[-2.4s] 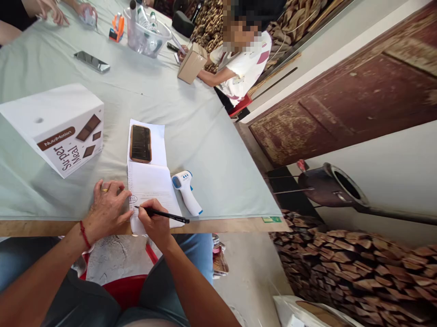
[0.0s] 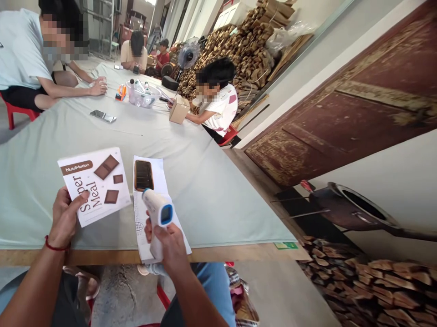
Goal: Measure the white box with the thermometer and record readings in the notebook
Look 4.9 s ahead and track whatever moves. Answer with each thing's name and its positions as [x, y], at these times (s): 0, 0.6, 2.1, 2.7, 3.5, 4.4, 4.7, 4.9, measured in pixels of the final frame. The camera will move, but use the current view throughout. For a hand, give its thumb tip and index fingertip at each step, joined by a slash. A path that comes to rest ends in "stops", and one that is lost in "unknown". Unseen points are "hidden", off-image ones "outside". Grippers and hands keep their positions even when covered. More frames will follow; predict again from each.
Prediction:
white Super Meal box: [94, 185] [117, 197] [89, 168] stops
white and blue infrared thermometer: [157, 216] [139, 207] [194, 220] stops
black pen: hidden [162, 210] [165, 219] [175, 244] [166, 241] [167, 239] stops
left hand: [90, 191]/[80, 186] [110, 204]/[99, 192] [137, 224]/[136, 208] [142, 238]/[143, 225] stops
right hand: [153, 223]/[148, 227] [133, 213]/[130, 218] [163, 214]/[164, 206] [167, 237]/[159, 230] [148, 241]/[145, 242] [151, 240]/[148, 242] stops

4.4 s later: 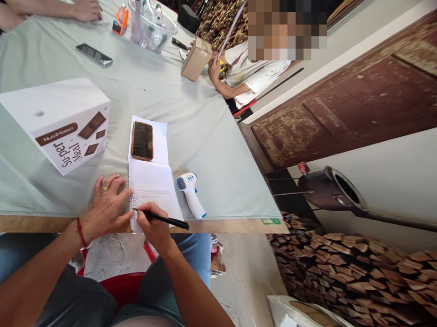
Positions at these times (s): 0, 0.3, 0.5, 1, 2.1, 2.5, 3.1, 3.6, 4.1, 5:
white Super Meal box: [60, 123] [60, 123] [60, 123] [60, 123] [60, 123] [60, 123] [56, 124] [97, 160] [103, 164] [85, 143]
white and blue infrared thermometer: [190, 193] [190, 193] [190, 193] [190, 193] [190, 193] [190, 193] [184, 186] [139, 203] [134, 202] [179, 200]
black pen: [162, 218] [164, 217] [164, 218] [163, 217] [164, 218] [163, 219] [150, 192] stops
left hand: [129, 209]/[133, 196] [129, 208]/[133, 196] [129, 209]/[132, 196] [128, 208]/[132, 196] [128, 209]/[132, 196] [127, 203]/[133, 192] [70, 153]/[12, 124] [94, 168]/[85, 163] [100, 169]/[90, 164] unknown
right hand: [141, 211]/[138, 213] [142, 210]/[139, 211] [142, 210]/[139, 211] [142, 210]/[139, 212] [143, 210]/[141, 211] [161, 201]/[154, 190] [181, 192]/[187, 183] [139, 206]/[130, 219] [132, 205]/[124, 214] [160, 200]/[151, 194]

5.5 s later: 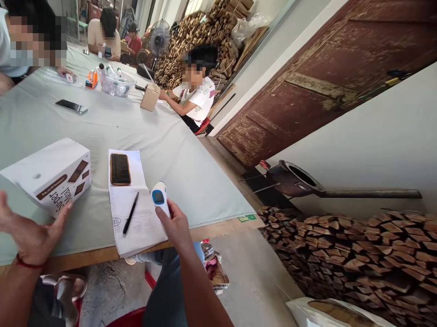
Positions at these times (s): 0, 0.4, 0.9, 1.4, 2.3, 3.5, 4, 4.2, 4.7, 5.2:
white and blue infrared thermometer: [160, 202] [166, 211] [166, 211] [166, 211] [166, 211] [166, 211] [166, 211] [166, 211] [166, 211] [163, 202]
black pen: [130, 213] [130, 213] [146, 212] [141, 238] [142, 238] [140, 238] [139, 237] [139, 239] [128, 211] [121, 207]
right hand: [157, 207]/[158, 200] [155, 208]/[153, 198] [145, 213]/[142, 212] [127, 236]/[128, 239] [129, 236]/[129, 240] [131, 237]/[130, 240] [133, 235]/[133, 239] [133, 235]/[133, 239] [149, 204]/[139, 192] [161, 207]/[165, 202]

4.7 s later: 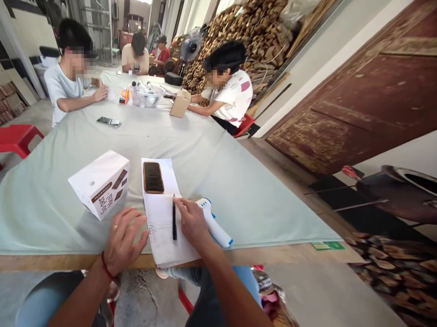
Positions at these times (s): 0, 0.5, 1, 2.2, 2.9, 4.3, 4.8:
white Super Meal box: [102, 183] [101, 184] [124, 203] [123, 202] [98, 175] [101, 179] [101, 179]
white and blue infrared thermometer: [214, 223] [204, 211] [154, 217] [146, 212] [215, 216] [215, 227] [215, 227]
black pen: [174, 218] [169, 214] [169, 214] [169, 214] [169, 214] [175, 254] [176, 253]
left hand: [143, 228]/[145, 220] [109, 201]/[84, 192] [119, 209]/[109, 201] [121, 211]/[111, 198] [114, 201]/[82, 181] [158, 252]/[158, 237] [159, 252]/[158, 239]
right hand: [186, 212]/[175, 199] [200, 217]/[205, 212] [147, 221]/[149, 234] [140, 215]/[138, 220] [203, 223]/[197, 212] [183, 249]/[171, 238] [169, 249]/[172, 254]

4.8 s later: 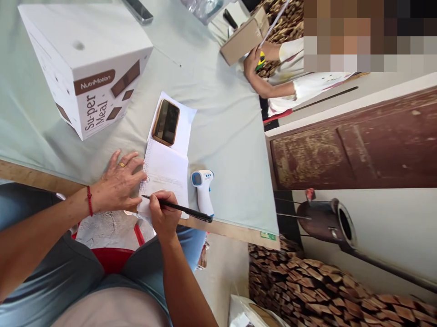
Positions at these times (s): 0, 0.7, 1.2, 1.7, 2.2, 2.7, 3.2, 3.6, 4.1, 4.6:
white Super Meal box: [90, 64] [90, 64] [90, 64] [90, 64] [90, 64] [90, 64] [90, 64] [90, 64] [84, 63] [120, 122]
white and blue infrared thermometer: [203, 190] [203, 190] [203, 190] [203, 190] [203, 190] [203, 190] [203, 190] [203, 190] [202, 181] [153, 186]
black pen: [178, 208] [175, 207] [176, 206] [176, 207] [180, 207] [182, 208] [182, 207] [181, 180] [190, 170] [190, 170]
left hand: [139, 196]/[143, 184] [140, 196]/[142, 184] [140, 196]/[143, 184] [139, 196]/[143, 184] [139, 195]/[142, 184] [139, 195]/[142, 182] [138, 195]/[142, 182] [141, 178]/[151, 162] [101, 114]/[55, 68] [113, 132]/[100, 122]
right hand: [153, 196]/[154, 201] [151, 194]/[150, 201] [152, 193]/[151, 200] [152, 194]/[151, 200] [155, 194]/[153, 200] [157, 194]/[156, 201] [157, 194]/[156, 201] [184, 175]/[176, 161] [195, 186]/[199, 182] [138, 197]/[135, 197]

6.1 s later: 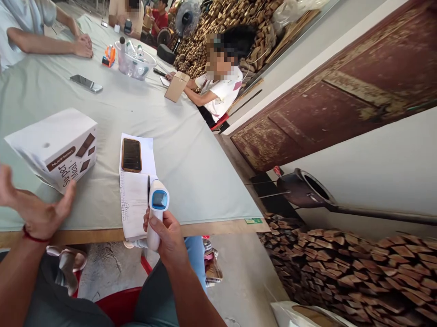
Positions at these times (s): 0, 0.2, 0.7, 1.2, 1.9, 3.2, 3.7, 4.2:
white and blue infrared thermometer: [157, 209] [167, 206] [179, 196] [180, 204] stops
black pen: [149, 189] [149, 189] [149, 189] [149, 192] [153, 228] stops
left hand: [81, 183]/[23, 159] [117, 206]/[116, 187] [124, 219]/[124, 201] [125, 226]/[125, 208] stops
right hand: [148, 217]/[147, 212] [160, 211]/[158, 205] [172, 202]/[180, 193] [152, 198]/[145, 186] [139, 225]/[139, 226] [138, 226]/[139, 230] stops

